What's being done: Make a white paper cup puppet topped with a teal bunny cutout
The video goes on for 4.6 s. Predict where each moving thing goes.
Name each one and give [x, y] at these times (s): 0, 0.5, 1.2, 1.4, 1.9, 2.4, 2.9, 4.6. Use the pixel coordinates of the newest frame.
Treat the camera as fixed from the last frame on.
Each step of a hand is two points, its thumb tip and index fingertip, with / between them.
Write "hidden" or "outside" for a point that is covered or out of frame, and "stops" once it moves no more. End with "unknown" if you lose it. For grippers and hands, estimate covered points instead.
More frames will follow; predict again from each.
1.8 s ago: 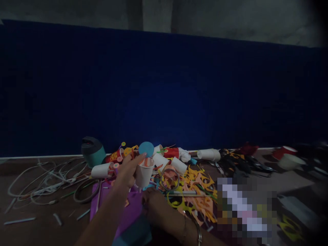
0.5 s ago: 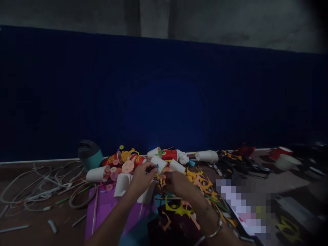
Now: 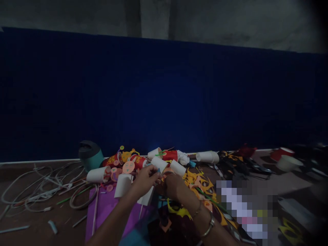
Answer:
clear tape roll: [166, 178] [173, 168] [169, 168] [169, 168] [168, 166] [167, 166] [166, 166] [177, 195]
left hand: [160, 172]/[159, 174] [158, 166]/[158, 165] [164, 176]/[170, 175] [164, 176]/[169, 174] [163, 174]/[168, 173] [160, 168]/[161, 166] [156, 172]/[158, 170] unknown
right hand: [164, 190]/[165, 190] [176, 163]/[173, 167] [166, 166]/[166, 164] [166, 165]/[165, 165] [167, 166]/[165, 164] [165, 170]/[164, 170] [164, 172]/[163, 174] [162, 169]/[162, 172]

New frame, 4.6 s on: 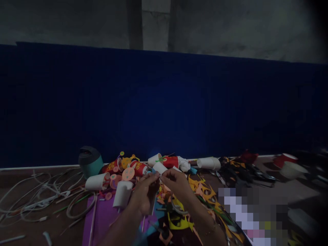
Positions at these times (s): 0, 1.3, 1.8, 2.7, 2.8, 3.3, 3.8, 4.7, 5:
right hand: [162, 176]/[163, 179] [164, 178]/[164, 183] [164, 178]/[164, 183] [162, 177]/[162, 178] [162, 177]/[161, 178] [164, 178]/[166, 182] [165, 176]/[164, 182] [165, 177]/[164, 184] [166, 178]/[165, 185]

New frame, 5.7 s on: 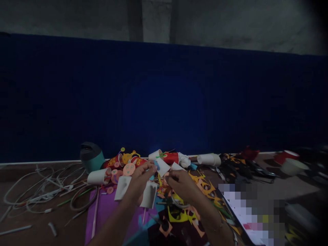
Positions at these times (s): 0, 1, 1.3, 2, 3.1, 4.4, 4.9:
white paper cup puppet with teal head: [149, 195] [148, 195] [143, 205] [152, 206] [154, 206] [146, 192] [149, 197]
clear tape roll: [178, 198] [178, 198] [178, 198] [178, 198] [178, 198] [174, 194] [168, 178]
small teal bunny ear cutout: [157, 165] [170, 166] [173, 163] [169, 168] [169, 168] [151, 162] hidden
left hand: [157, 166]/[158, 170] [150, 191]/[145, 190] [146, 202]/[142, 194] [154, 206]/[149, 194] [156, 206]/[154, 193] [146, 184]/[142, 170] [158, 177]/[163, 167]
right hand: [168, 179]/[170, 187] [170, 164]/[171, 166] [173, 161]/[174, 163] [167, 166]/[170, 168] [167, 173]/[166, 163] [176, 196]/[176, 197] [171, 182]/[171, 182]

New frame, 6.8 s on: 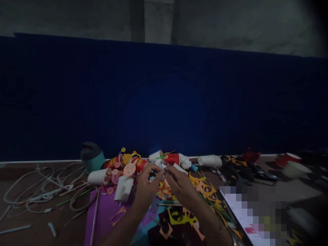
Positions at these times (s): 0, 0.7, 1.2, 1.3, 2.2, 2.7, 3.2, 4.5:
clear tape roll: [165, 169] [165, 173] [169, 169] [170, 167] [171, 167] [173, 183] stops
left hand: [161, 171]/[161, 174] [165, 177]/[164, 180] [159, 175]/[166, 168] [159, 175]/[168, 169] [155, 165]/[158, 167] [156, 165]/[162, 166] [160, 169]/[166, 167] [148, 163]/[150, 153]
right hand: [166, 173]/[164, 177] [167, 178]/[169, 188] [168, 176]/[167, 183] [167, 176]/[166, 182] [171, 172]/[170, 178] [165, 168]/[165, 172] [166, 168]/[168, 173] [151, 211]/[140, 201]

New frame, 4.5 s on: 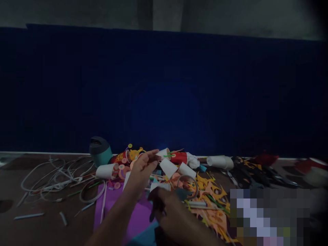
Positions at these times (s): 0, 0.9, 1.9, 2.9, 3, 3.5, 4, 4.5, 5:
white paper cup puppet with teal head: [160, 191] [168, 196] stops
small teal bunny ear cutout: hidden [178, 181] [178, 180] [172, 171] [171, 170] [177, 178] [177, 178] [176, 175] [169, 165]
left hand: [157, 161]/[159, 151] [179, 188]/[178, 165] [181, 186]/[179, 171] [175, 177]/[172, 162] [174, 175]/[171, 161] [179, 182]/[179, 170] [180, 182]/[179, 172] [178, 184]/[178, 170] [171, 170]/[170, 163]
right hand: [159, 210]/[148, 200] [182, 166]/[183, 168] [184, 170]/[182, 172] [184, 173]/[182, 175] [184, 172]/[183, 174] [182, 171]/[182, 173] [184, 173]/[180, 174] [184, 174]/[181, 175] [184, 172]/[183, 175]

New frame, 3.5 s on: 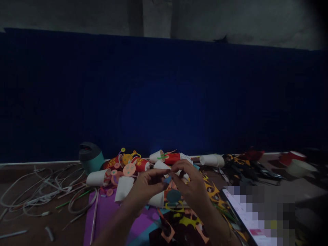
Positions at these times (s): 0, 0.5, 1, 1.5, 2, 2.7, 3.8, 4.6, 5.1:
small teal bunny ear cutout: [168, 180] [168, 180] [167, 177] [160, 168] [164, 171] [167, 177] [163, 168] stops
left hand: [170, 184]/[170, 171] [171, 184]/[170, 174] [169, 185]/[169, 172] [162, 173]/[161, 165] [165, 176]/[165, 165] [167, 183]/[168, 171] [163, 173]/[160, 163] stops
right hand: [173, 172]/[173, 174] [174, 175]/[171, 175] [175, 175]/[171, 177] [174, 173]/[174, 176] [172, 170]/[173, 173] [174, 171]/[172, 172] [168, 176]/[164, 178] [167, 178]/[164, 181] [172, 171]/[170, 172]

